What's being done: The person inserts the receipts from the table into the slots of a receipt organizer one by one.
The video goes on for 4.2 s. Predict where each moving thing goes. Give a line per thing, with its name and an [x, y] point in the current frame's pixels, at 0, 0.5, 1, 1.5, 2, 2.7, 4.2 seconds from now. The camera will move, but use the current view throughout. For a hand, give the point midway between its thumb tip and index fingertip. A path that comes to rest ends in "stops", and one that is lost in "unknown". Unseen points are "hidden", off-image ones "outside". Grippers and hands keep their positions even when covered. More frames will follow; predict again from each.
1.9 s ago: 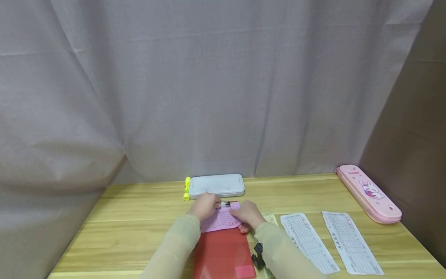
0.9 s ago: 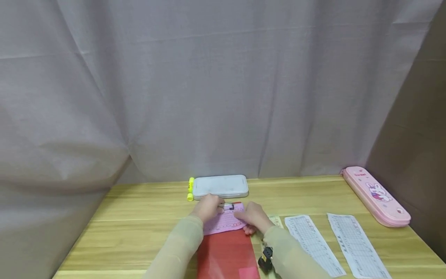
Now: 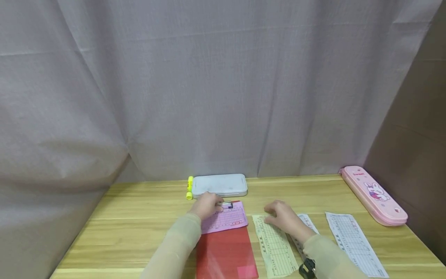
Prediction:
yellow receipt: [275, 246] [276, 247] [277, 247] [275, 248] [262, 238] [249, 231] [226, 224]
right hand: [271, 214] [271, 215] [273, 218] [274, 218] [279, 212] [270, 209] [252, 215]

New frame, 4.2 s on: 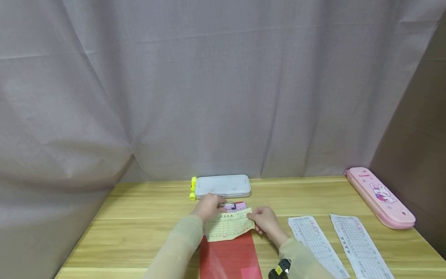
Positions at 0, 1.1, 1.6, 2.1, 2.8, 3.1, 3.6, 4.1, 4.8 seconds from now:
right hand: [255, 216] [247, 217] [248, 215] [248, 216] [247, 216] [248, 216] [251, 216] [255, 218] [280, 212]

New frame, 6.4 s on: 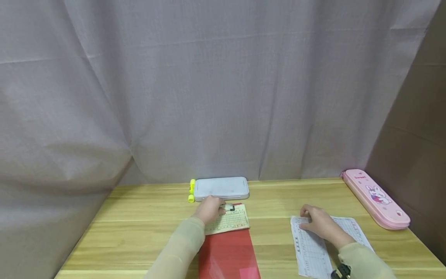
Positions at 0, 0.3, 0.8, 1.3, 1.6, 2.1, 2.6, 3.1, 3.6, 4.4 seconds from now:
white receipt: [311, 247] [305, 245] [296, 236] [282, 228] [278, 227] [268, 222] [256, 222] [250, 226] [241, 229] [230, 224]
right hand: [306, 220] [309, 217] [310, 212] [306, 211] [302, 210] [294, 208] [283, 211] [276, 214] [269, 220] [259, 218]

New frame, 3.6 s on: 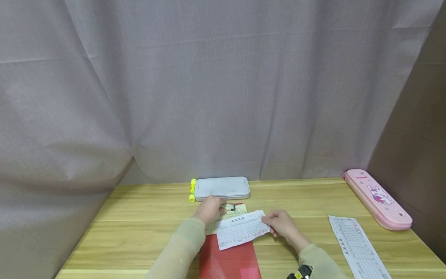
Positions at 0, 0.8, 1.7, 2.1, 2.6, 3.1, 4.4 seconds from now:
white receipt: [242, 229] [231, 225] [229, 227] [229, 226] [228, 223] [228, 220] [228, 219]
right hand: [270, 220] [260, 218] [254, 217] [251, 222] stops

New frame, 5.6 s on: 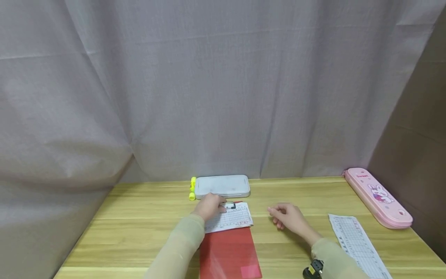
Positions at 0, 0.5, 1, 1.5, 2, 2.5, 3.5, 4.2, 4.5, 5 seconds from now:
white receipt: [359, 246] [359, 246] [359, 246] [359, 246] [359, 251] [354, 251] [349, 250] [326, 239] [318, 235] [300, 229]
right hand: [275, 211] [301, 215] [319, 219] [340, 217] [345, 222] [342, 223] [341, 221] [346, 227] [341, 224] [323, 221]

